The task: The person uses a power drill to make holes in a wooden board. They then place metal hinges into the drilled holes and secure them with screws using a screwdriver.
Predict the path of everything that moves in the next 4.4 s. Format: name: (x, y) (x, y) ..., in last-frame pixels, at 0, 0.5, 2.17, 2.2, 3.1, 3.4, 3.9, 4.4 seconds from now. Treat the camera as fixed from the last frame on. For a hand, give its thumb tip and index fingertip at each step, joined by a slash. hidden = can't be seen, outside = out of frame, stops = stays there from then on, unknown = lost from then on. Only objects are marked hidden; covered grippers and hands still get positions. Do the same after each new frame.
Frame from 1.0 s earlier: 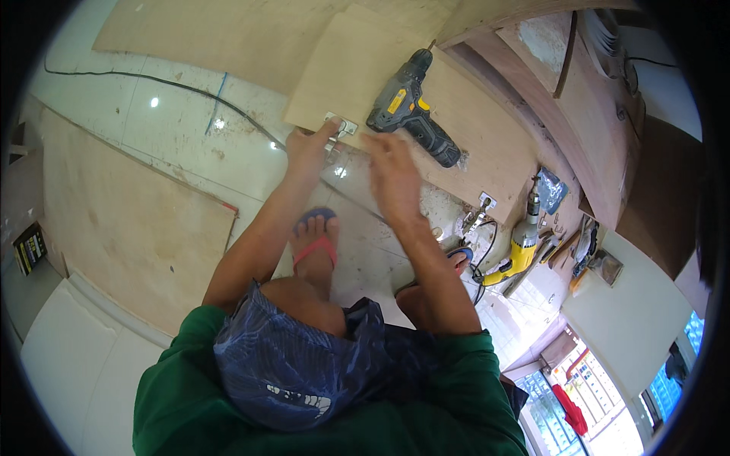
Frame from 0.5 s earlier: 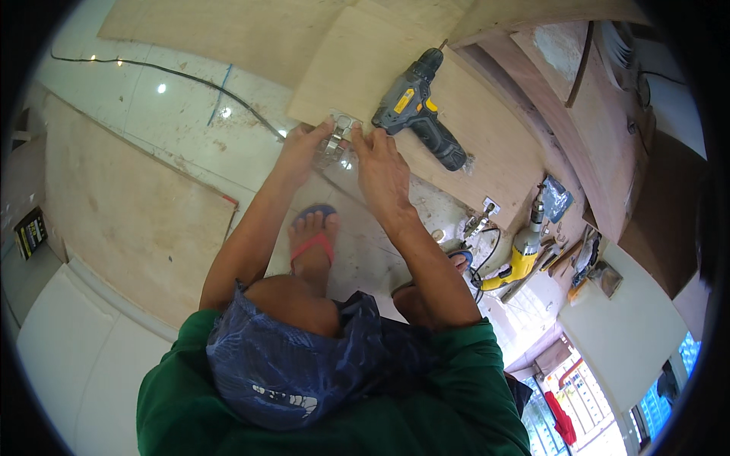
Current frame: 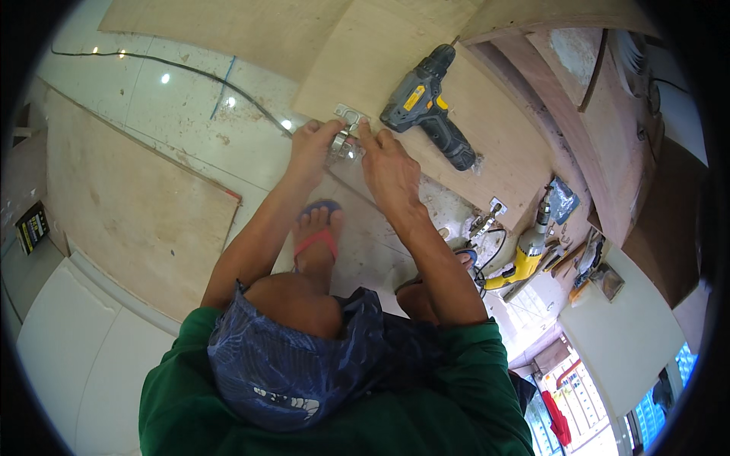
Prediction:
silver metal cabinet hinge: (346, 129) (347, 132) (289, 147) (289, 147) (343, 133) (343, 131) (346, 132) (291, 73)
left hand: (342, 119)/(336, 126) (339, 110)/(343, 118) (280, 128)/(290, 136) (280, 128)/(289, 137) (338, 114)/(329, 121) (340, 107)/(332, 109) (341, 105)/(339, 108) (276, 62)/(277, 65)
right hand: (369, 154)/(362, 121) (367, 158)/(365, 122) (359, 157)/(345, 123) (360, 158)/(346, 125) (364, 163)/(354, 125) (367, 165)/(350, 129) (377, 159)/(358, 126) (534, 249)/(546, 241)

